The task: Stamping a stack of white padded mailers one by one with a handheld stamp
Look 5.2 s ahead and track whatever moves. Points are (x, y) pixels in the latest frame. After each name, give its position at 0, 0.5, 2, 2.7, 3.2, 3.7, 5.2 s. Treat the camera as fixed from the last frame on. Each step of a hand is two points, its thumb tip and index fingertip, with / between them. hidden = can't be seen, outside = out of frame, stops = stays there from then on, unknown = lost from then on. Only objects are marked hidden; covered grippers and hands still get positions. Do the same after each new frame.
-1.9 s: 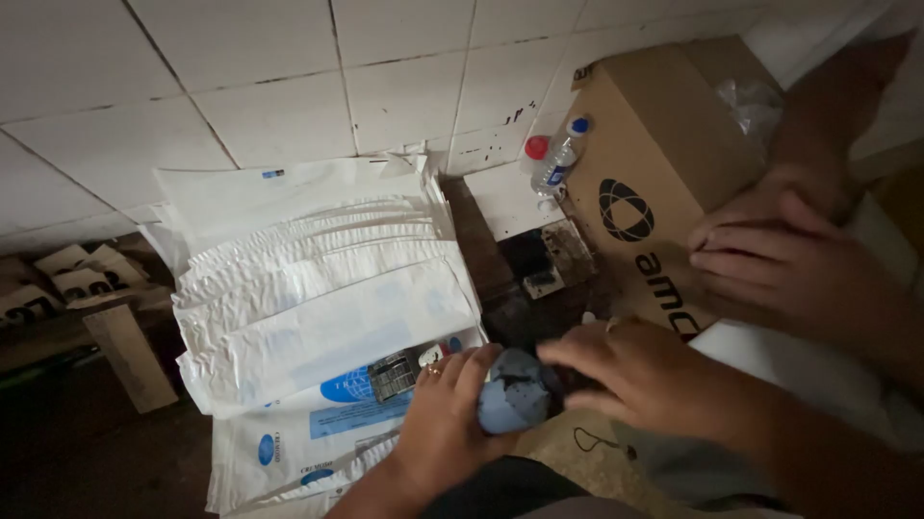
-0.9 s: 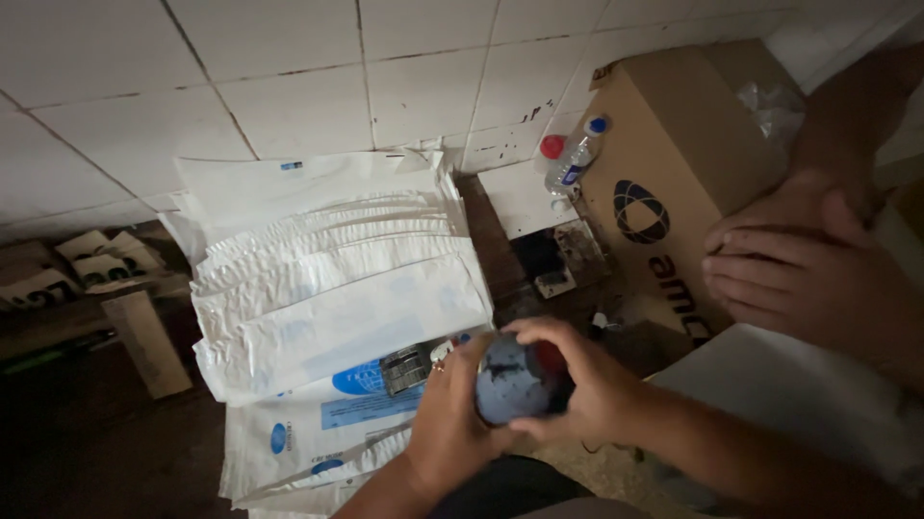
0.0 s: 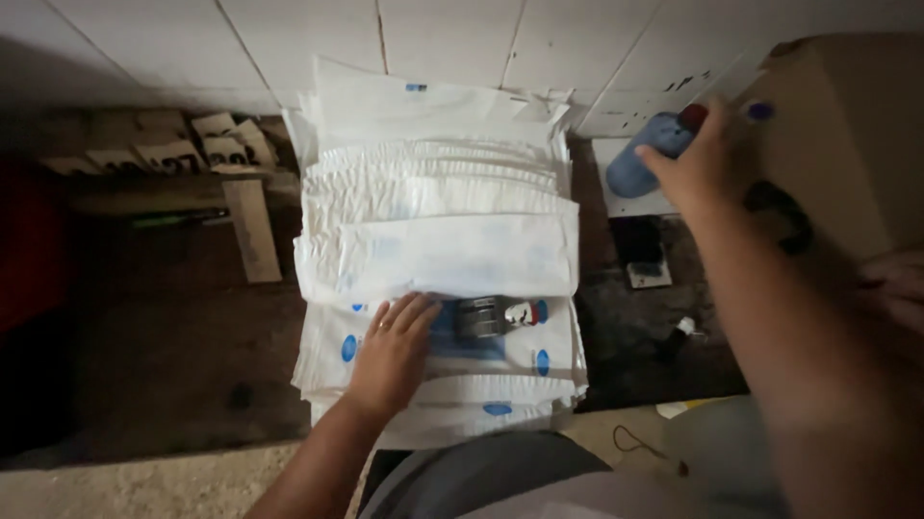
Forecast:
metal stamp with red knob: (495, 316) (492, 316) (664, 234) (661, 237) (680, 241) (607, 314) (508, 348)
left hand: (420, 338)/(437, 307) (463, 376)/(452, 299) (467, 411)/(456, 306) (468, 409)/(459, 305) (469, 408)/(459, 305) (467, 409)/(462, 308) (458, 408)/(455, 309)
right hand: (641, 148)/(718, 97) (516, 341)/(509, 324) (668, 235)/(688, 204) (663, 242)/(683, 215) (692, 243)/(718, 222) (627, 306)/(645, 281) (520, 356)/(548, 312)

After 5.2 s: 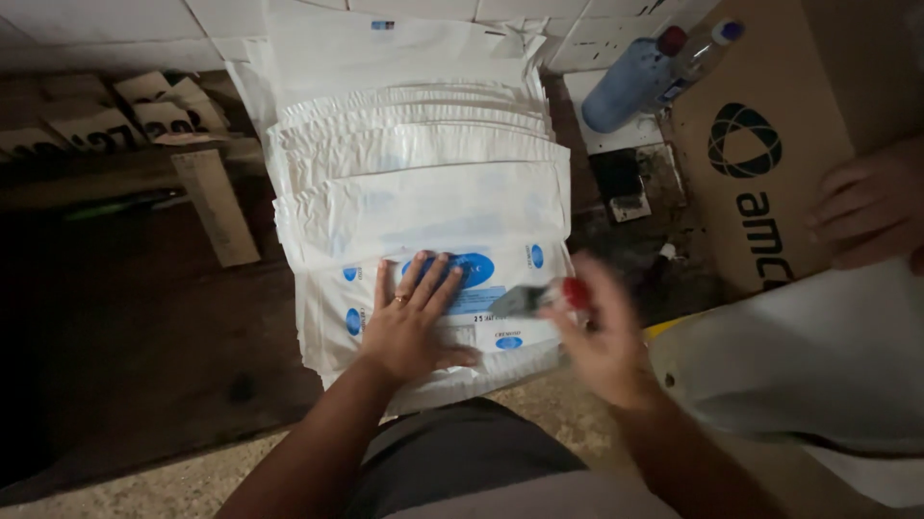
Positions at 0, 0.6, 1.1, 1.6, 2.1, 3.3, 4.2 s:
metal stamp with red knob: (537, 300) (615, 285) (585, 324) (505, 325) (569, 317) (577, 318) (559, 357)
left hand: (476, 365)/(460, 269) (476, 382)/(471, 333) (454, 340)/(455, 321) (451, 329)/(450, 314) (457, 334)/(453, 324) (434, 389)/(455, 358) (440, 336)/(444, 317)
right hand: (543, 306)/(569, 259) (642, 287)/(712, 231) (605, 339)/(629, 285) (498, 343)/(514, 308) (593, 286)/(569, 280) (605, 286)/(575, 280) (576, 377)/(582, 338)

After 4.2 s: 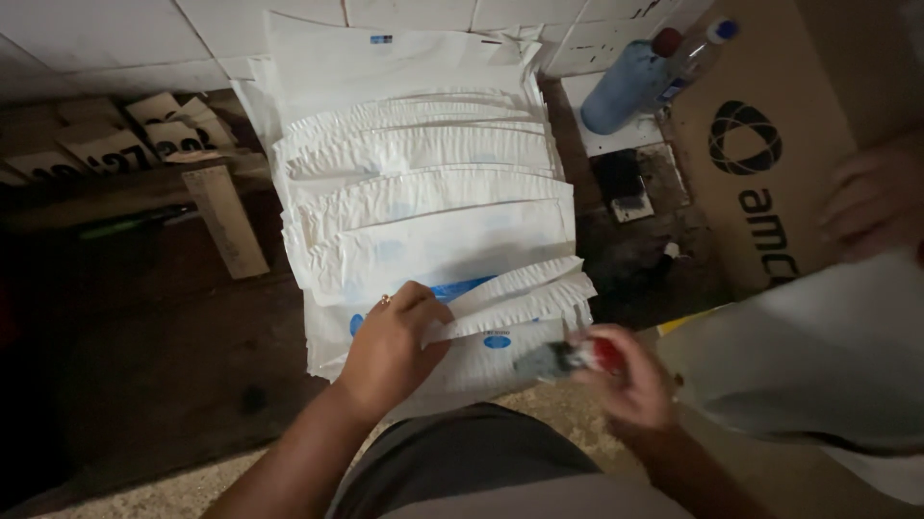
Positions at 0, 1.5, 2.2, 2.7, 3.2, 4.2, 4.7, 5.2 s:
metal stamp with red knob: (563, 358) (558, 326) (537, 340) (540, 307) (549, 306) (511, 303) (591, 258) (676, 176)
left hand: (444, 340)/(447, 321) (452, 387)/(473, 360) (444, 334)/(439, 324) (431, 346)/(428, 339) (444, 382)/(455, 357) (439, 306)/(433, 301) stops
right hand: (581, 377)/(585, 337) (583, 290)/(558, 290) (551, 358)/(556, 324) (552, 307)/(572, 276) (592, 281)/(572, 270) (508, 318)/(522, 284) (615, 259)/(633, 227) (689, 175)/(705, 149)

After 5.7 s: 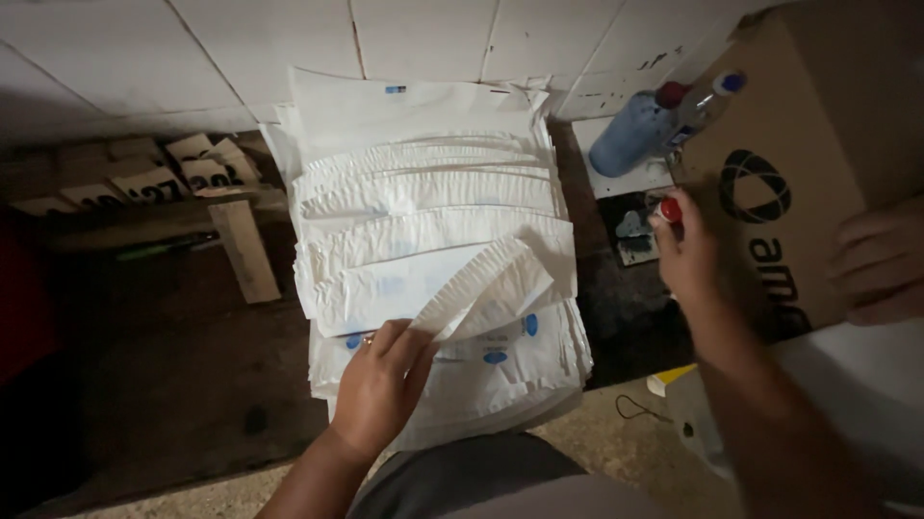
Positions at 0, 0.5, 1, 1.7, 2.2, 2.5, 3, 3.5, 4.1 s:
metal stamp with red knob: (645, 221) (590, 324) (521, 328) (591, 335) (516, 341) (493, 338) (540, 328) (536, 315) (565, 307)
left hand: (432, 348)/(431, 339) (433, 335)/(429, 331) (463, 354)/(469, 341) (442, 388)/(449, 364) (411, 311)/(410, 297) (413, 311)/(409, 296) (414, 312)/(411, 302) (430, 402)/(438, 379) (418, 389)/(423, 383)
right hand: (656, 220)/(669, 195) (619, 291)/(599, 277) (515, 278)/(504, 268) (627, 301)/(614, 284) (515, 353)/(533, 314) (481, 352)/(494, 316) (570, 295)/(549, 287) (562, 280)/(536, 269) (596, 272)/(570, 263)

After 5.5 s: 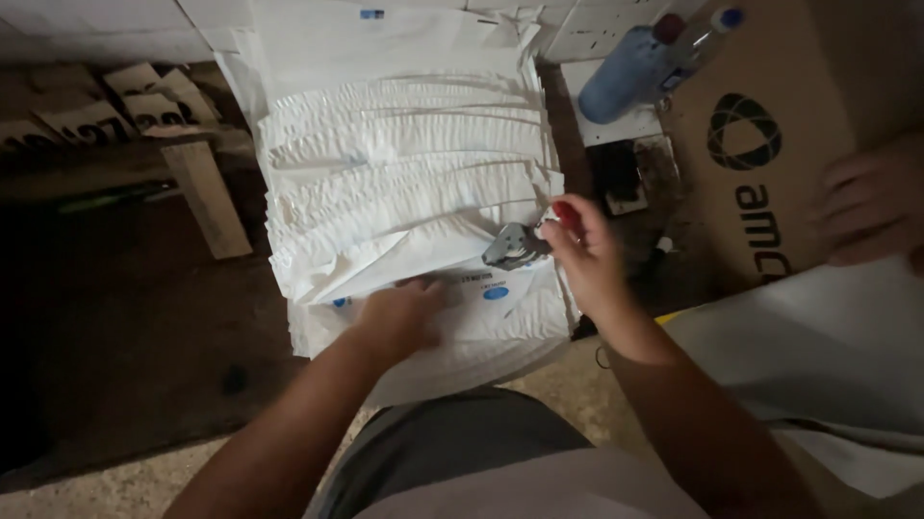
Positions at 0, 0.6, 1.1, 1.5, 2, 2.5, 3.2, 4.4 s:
metal stamp with red knob: (527, 241) (592, 265) (499, 290) (509, 257) (570, 269) (490, 294) (591, 256) (685, 166)
left hand: (434, 339)/(440, 296) (433, 306)/(435, 301) (435, 263)/(430, 260) (434, 326)/(437, 308) (437, 317)/(439, 306) (425, 291)/(428, 278) (455, 334)/(434, 325) (422, 329)/(415, 327)
right hand: (548, 225)/(559, 202) (631, 244)/(633, 222) (493, 305)/(507, 270) (524, 240)/(537, 211) (610, 247)/(606, 227) (486, 307)/(499, 274) (636, 228)/(633, 206) (706, 162)/(738, 135)

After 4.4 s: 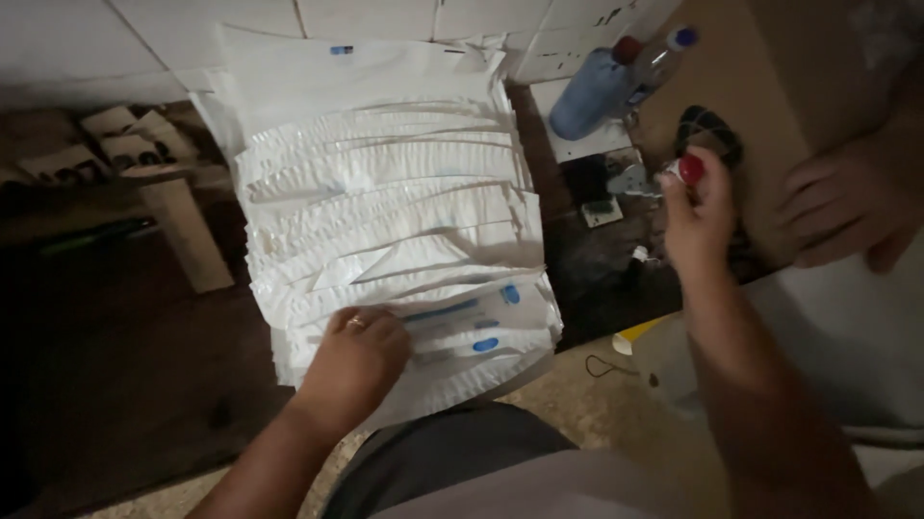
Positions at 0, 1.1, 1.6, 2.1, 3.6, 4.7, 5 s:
metal stamp with red knob: (651, 177) (530, 291) (477, 314) (540, 323) (507, 292) (492, 312) (505, 292)
left hand: (406, 349)/(400, 347) (407, 314)/(372, 240) (422, 408)/(424, 358) (406, 342)/(406, 334) (419, 388)/(432, 365) (461, 435)/(485, 416) (412, 402)/(433, 371)
right hand: (670, 174)/(697, 147) (549, 291)/(554, 255) (471, 327)/(475, 300) (568, 327)/(582, 291) (532, 249)/(501, 251) (507, 309)/(509, 277) (536, 263)/(534, 244)

